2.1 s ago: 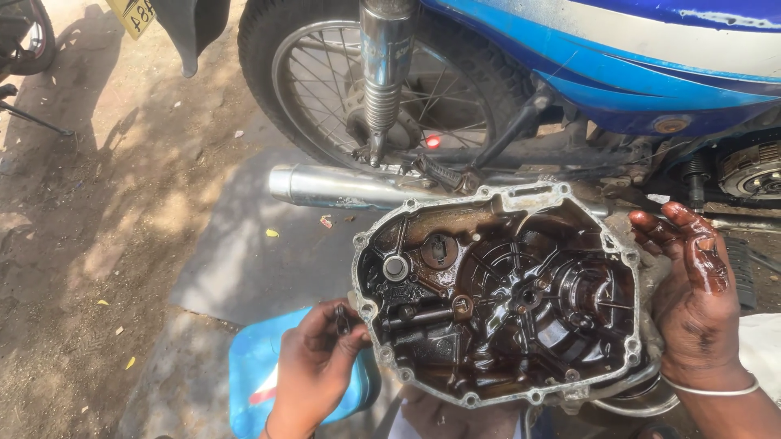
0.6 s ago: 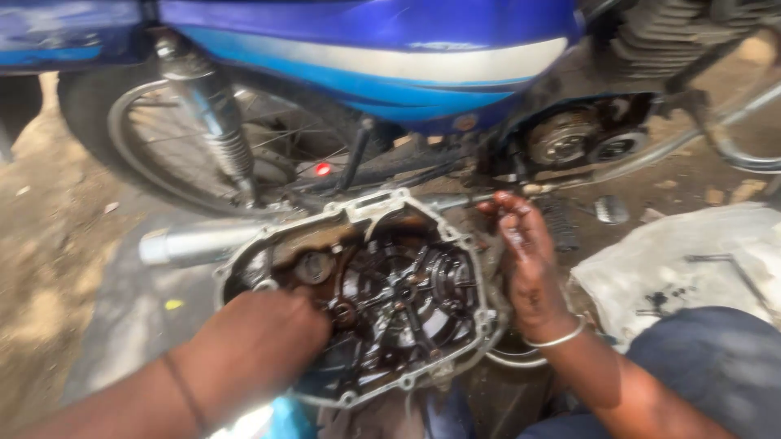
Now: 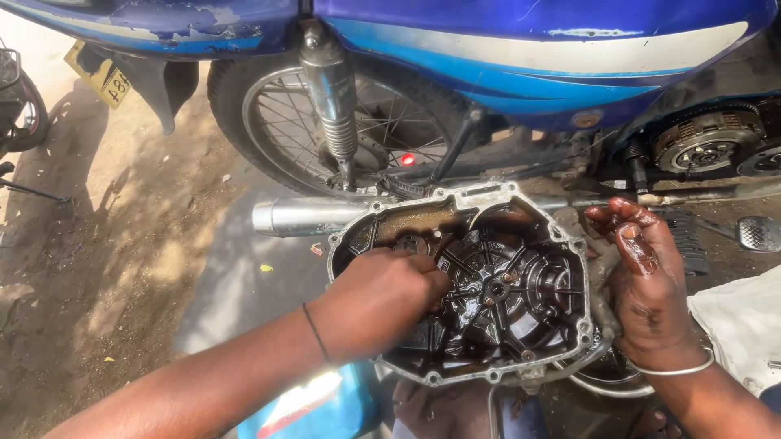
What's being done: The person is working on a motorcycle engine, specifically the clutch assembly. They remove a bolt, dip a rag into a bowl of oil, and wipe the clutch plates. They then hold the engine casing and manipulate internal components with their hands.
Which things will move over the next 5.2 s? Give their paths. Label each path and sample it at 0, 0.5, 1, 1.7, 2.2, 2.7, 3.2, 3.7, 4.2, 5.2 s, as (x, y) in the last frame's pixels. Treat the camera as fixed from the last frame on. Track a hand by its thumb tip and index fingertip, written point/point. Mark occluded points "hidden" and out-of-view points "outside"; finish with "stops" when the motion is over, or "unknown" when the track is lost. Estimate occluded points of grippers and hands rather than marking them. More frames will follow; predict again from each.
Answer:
oily metal clutch cover (engine casing): (464, 284) (460, 286) (464, 295) (474, 289) (482, 293) (496, 283) (492, 280) (489, 279) (493, 293) (497, 292)
left hand: (415, 305)/(426, 297) (430, 309)/(433, 299) (425, 320)/(434, 308) (441, 312)/(445, 302) (437, 316)/(456, 303) (339, 272)/(331, 243) (363, 307)/(361, 280) (358, 303)/(329, 259) (461, 322)/(446, 296) (443, 321)/(454, 303)
right hand: (626, 228)/(614, 207) (617, 237)/(615, 208) (601, 244)/(601, 211) (621, 246)/(626, 205) (627, 247)/(639, 202) (641, 249)/(643, 215) (631, 241)/(633, 211) (637, 244)/(635, 215) (642, 256)/(642, 225) (656, 263)/(666, 220)

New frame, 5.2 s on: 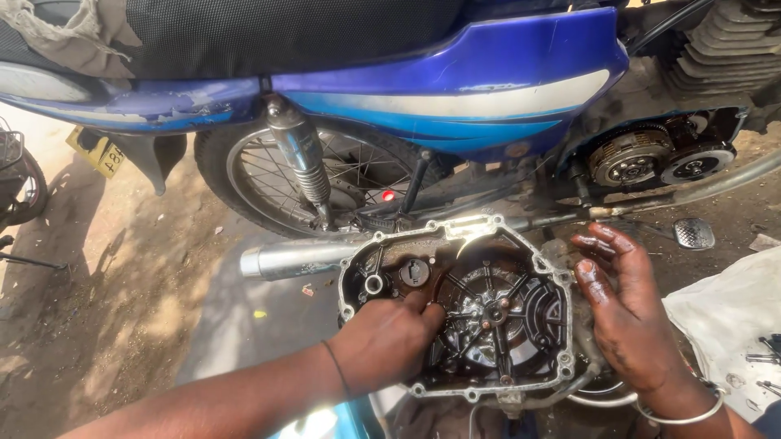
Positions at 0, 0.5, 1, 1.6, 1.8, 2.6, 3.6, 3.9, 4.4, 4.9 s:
left hand: (412, 342)/(421, 325) (423, 329)/(432, 314) (348, 306)/(356, 258) (322, 282)/(349, 297) (325, 274)/(356, 291) (417, 318)/(431, 295) (422, 326)/(432, 310) (420, 333)/(431, 318) (390, 306)/(412, 297) (316, 296)/(328, 291)
right hand: (585, 268)/(592, 229) (589, 269)/(603, 225) (590, 265)/(596, 228) (595, 268)/(598, 235) (595, 270)/(597, 237) (590, 275)/(594, 242) (595, 283)/(605, 241) (599, 282)/(608, 245) (597, 280)/(605, 244) (597, 280)/(599, 247)

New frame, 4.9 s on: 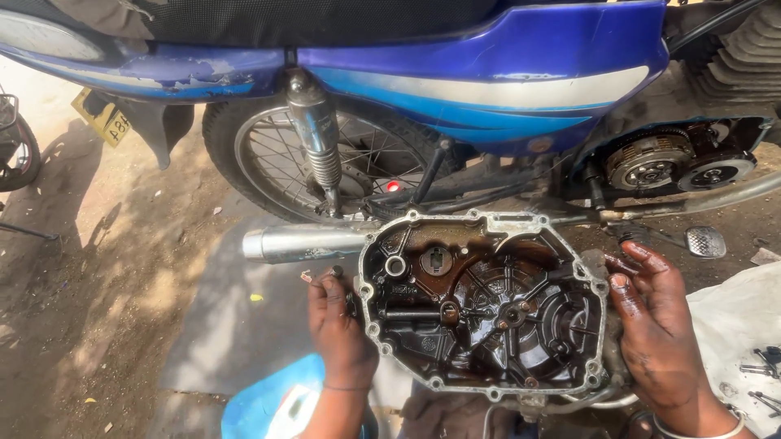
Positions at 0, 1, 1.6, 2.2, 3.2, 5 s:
left hand: (328, 284)/(339, 279) (324, 267)/(342, 272) (325, 264)/(343, 264) (439, 326)/(442, 316) (443, 321)/(447, 309) unknown
right hand: (618, 284)/(621, 251) (615, 285)/(623, 255) (614, 288)/(625, 258) (616, 292)/(625, 260) (627, 297)/(637, 259) (634, 178)/(647, 183)

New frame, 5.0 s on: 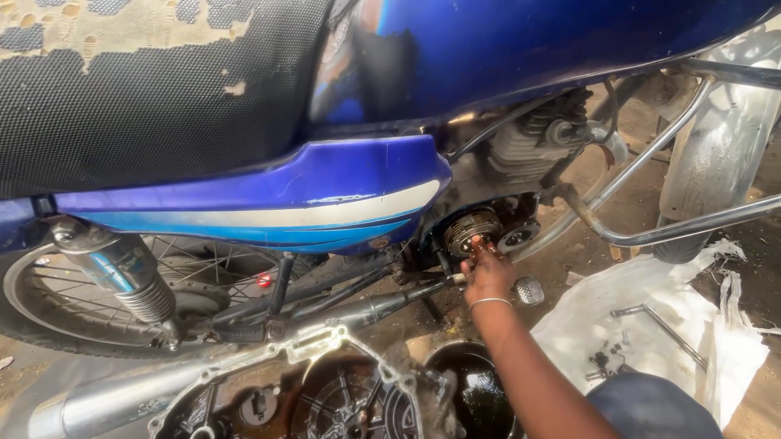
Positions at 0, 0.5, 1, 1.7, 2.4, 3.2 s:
small round clutch bearing: (476, 241) (469, 247) (423, 300) outside outside (315, 435)

